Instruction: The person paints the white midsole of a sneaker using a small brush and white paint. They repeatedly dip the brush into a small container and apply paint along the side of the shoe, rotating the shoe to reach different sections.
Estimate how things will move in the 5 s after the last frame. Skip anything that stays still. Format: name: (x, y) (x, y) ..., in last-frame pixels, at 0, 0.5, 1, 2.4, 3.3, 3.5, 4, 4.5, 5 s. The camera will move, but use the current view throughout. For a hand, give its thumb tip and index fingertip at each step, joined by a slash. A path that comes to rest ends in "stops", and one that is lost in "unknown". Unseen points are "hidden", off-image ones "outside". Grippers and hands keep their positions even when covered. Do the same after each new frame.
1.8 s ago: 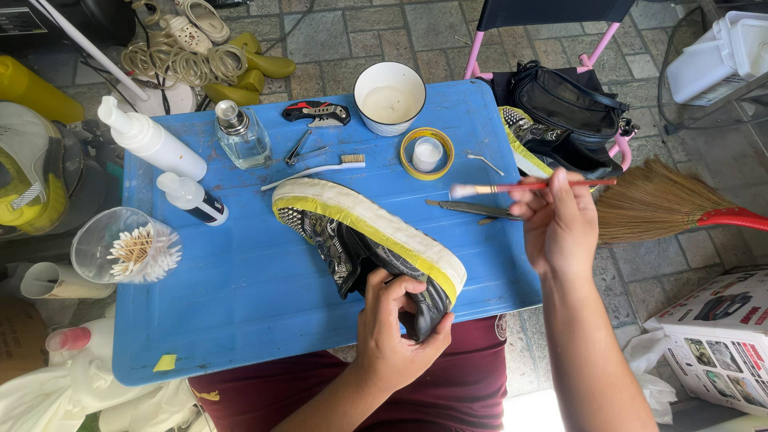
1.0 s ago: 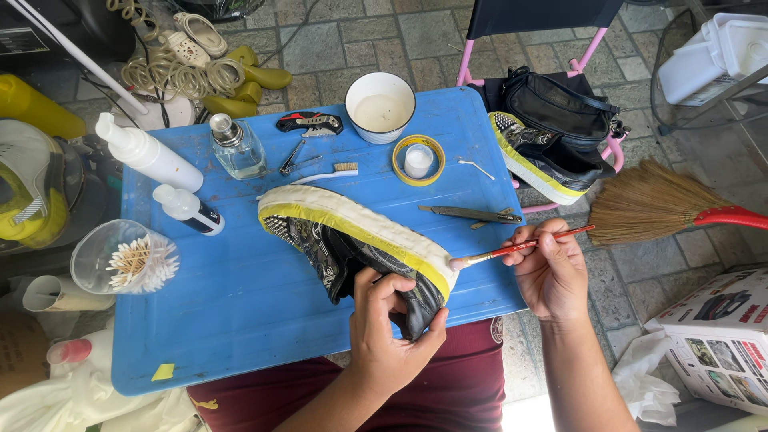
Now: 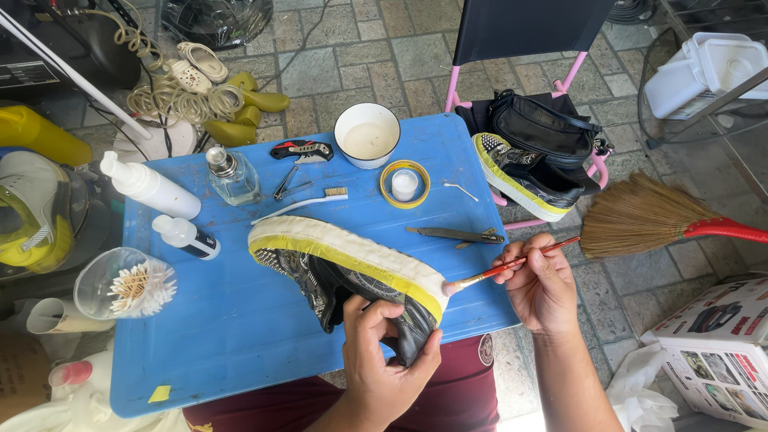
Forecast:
black studded sneaker with yellow tape: (348, 277) (342, 276) (343, 279) (328, 283) (322, 276) (317, 281) (326, 290) stops
small red paintbrush: (511, 264) (511, 269) (505, 261) (450, 167) (494, 192) (493, 224) (479, 265) (475, 258) (475, 257)
left hand: (436, 335)/(395, 306) (437, 332)/(397, 305) (434, 334)/(393, 305) (419, 334)/(402, 294) (394, 318)/(401, 275) (392, 318)/(390, 277) (406, 316)/(390, 295) stops
right hand: (541, 251)/(533, 253) (539, 260)/(531, 258) (534, 251)/(526, 250) (438, 163)/(444, 167) (520, 182)/(507, 188) (527, 216)/(509, 219) (512, 256)/(499, 256) (508, 251)/(499, 248) (507, 247)/(498, 249)

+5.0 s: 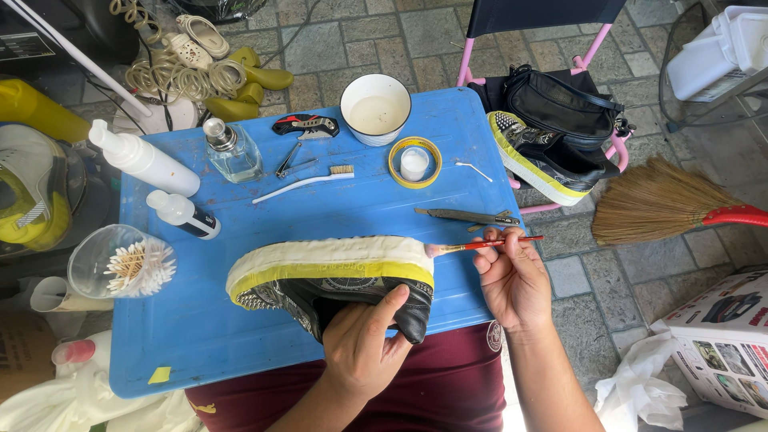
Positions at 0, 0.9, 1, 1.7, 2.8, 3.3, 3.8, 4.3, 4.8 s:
black studded sneaker with yellow tape: (331, 278) (333, 276) (334, 274) (333, 272) (322, 255) (322, 238) (324, 235) stops
small red paintbrush: (485, 244) (504, 241) (514, 227) (488, 169) (486, 163) (477, 224) (473, 232) (473, 232) (482, 225)
left hand: (411, 303)/(397, 285) (416, 300)/(399, 281) (415, 300)/(400, 278) (419, 302)/(405, 272) (410, 293)/(390, 239) (409, 266)/(383, 212) (407, 261)/(380, 212) stops
right hand: (519, 234)/(509, 236) (535, 233)/(529, 228) (545, 221)/(539, 220) (485, 165)/(500, 163) (501, 151)/(504, 155) (513, 219)/(501, 221) (504, 231)/(496, 230) (502, 231)/(499, 229) (514, 227)/(505, 226)

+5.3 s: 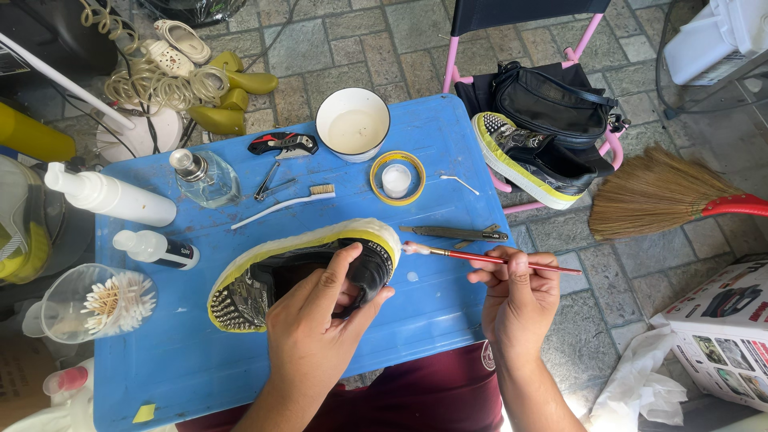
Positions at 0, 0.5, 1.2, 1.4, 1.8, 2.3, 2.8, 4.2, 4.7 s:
black studded sneaker with yellow tape: (301, 271) (297, 270) (271, 319) (271, 317) (272, 318) (270, 316) (291, 313) (273, 326) (272, 329)
small red paintbrush: (492, 259) (470, 265) (459, 182) (440, 175) (461, 169) (471, 185) (458, 252) (438, 261) (458, 246)
left hand: (387, 293)/(353, 243) (384, 282)/(350, 230) (373, 291)/(343, 249) (375, 292)/(349, 250) (380, 301)/(355, 250) (357, 311)/(339, 294) (328, 292)/(314, 267) (317, 291)/(298, 271) (314, 287)/(296, 272)
right hand: (521, 258)/(517, 260) (499, 269)/(494, 267) (450, 178)/(468, 176) (424, 173)/(446, 169) (452, 160)/(465, 161) (492, 174)/(496, 179) (488, 247)/(482, 250) (465, 257)/(463, 258) (481, 244)/(481, 246)

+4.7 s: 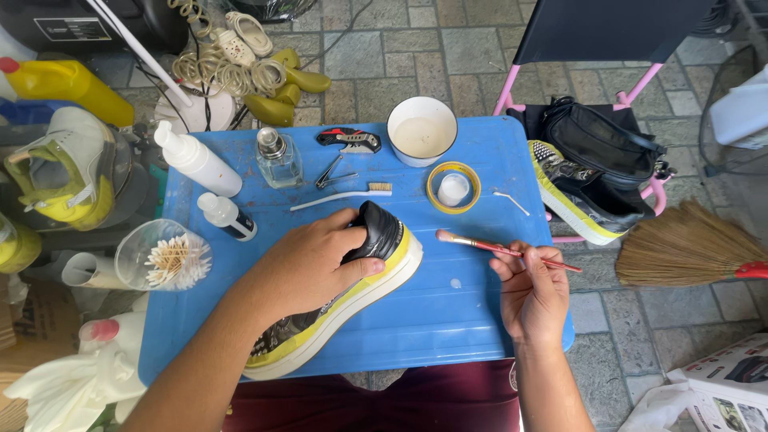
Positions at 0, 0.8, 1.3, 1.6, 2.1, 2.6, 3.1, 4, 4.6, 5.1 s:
small red paintbrush: (509, 252) (511, 189) (503, 236) (484, 248) (491, 249) (487, 255) (490, 251) (482, 262) (535, 253) (497, 247)
left hand: (382, 266)/(361, 252) (372, 257)/(358, 248) (377, 241)/(349, 246) (378, 241)/(350, 247) (377, 239)/(358, 246) (376, 238)/(354, 248) (373, 237)/(363, 244) (373, 231)/(361, 241) (369, 229)/(356, 241) (368, 227)/(360, 236)
right hand: (533, 252)/(532, 254) (501, 177)/(512, 185) (536, 229)/(525, 232) (509, 247)/(504, 247) (517, 250)/(515, 249) (513, 253)/(511, 254) (516, 249)/(514, 250) (501, 264)/(509, 258) (557, 254)/(560, 257) (517, 240)/(517, 243)

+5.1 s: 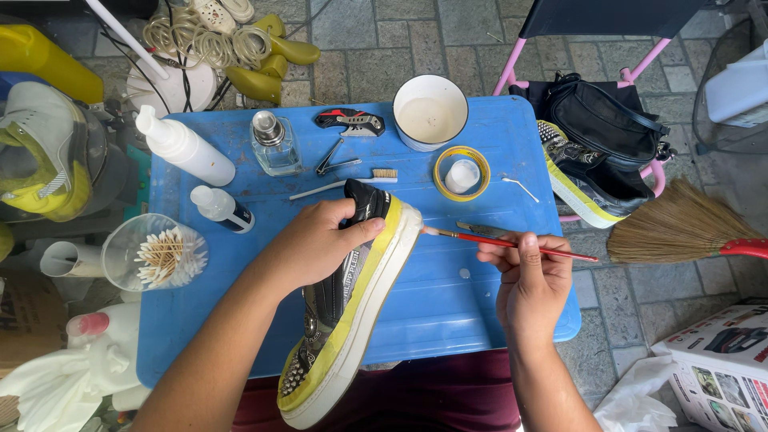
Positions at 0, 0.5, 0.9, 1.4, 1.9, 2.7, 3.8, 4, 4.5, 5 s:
black studded sneaker with yellow tape: (348, 301) (349, 300) (345, 298) (346, 303) (346, 302) (357, 300) (361, 287) (363, 286) (362, 290) (356, 288)
small red paintbrush: (510, 245) (509, 271) (540, 258) (525, 192) (539, 184) (508, 226) (499, 240) (499, 241) (502, 232) (543, 223)
left hand: (381, 225)/(371, 233) (382, 224)/(369, 235) (379, 222)/(364, 228) (401, 241)/(373, 230) (413, 238)/(382, 235) (382, 254)/(358, 268) (374, 237)/(371, 251) (373, 237)/(370, 252) (367, 235)/(368, 252) (360, 232)/(360, 249)
right hand: (532, 238)/(531, 241) (523, 281)/(538, 272) (549, 263)/(564, 262) (516, 183)/(534, 187) (553, 169)/(554, 179) (550, 218)/(535, 228) (535, 241)/(527, 238) (534, 242)/(528, 239) (539, 233)/(532, 234) (576, 227)/(571, 224)

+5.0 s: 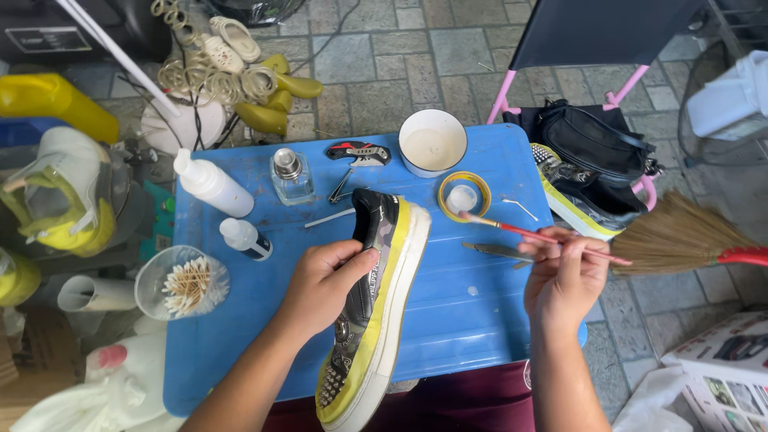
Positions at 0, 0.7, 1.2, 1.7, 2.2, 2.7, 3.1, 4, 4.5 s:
black studded sneaker with yellow tape: (373, 308) (366, 300) (375, 299) (385, 302) stops
small red paintbrush: (544, 238) (506, 196) (532, 209) (492, 245) (496, 255) (499, 251) (498, 253) (506, 229) (509, 230)
left hand: (374, 256)/(375, 271) (382, 258)/(366, 275) (383, 251)/(375, 269) (379, 246)/(382, 259) (379, 246)/(386, 260) (379, 246)/(388, 256) (377, 244)/(388, 255) (383, 247)/(386, 262) (384, 246)/(387, 261)
right hand: (575, 240)/(571, 238) (499, 187)/(506, 192) (561, 199)/(557, 202) (524, 246)/(520, 240) (529, 257)/(524, 250) (529, 254)/(524, 247) (532, 252)/(525, 248) (542, 229)/(535, 230) (547, 231)/(540, 232)

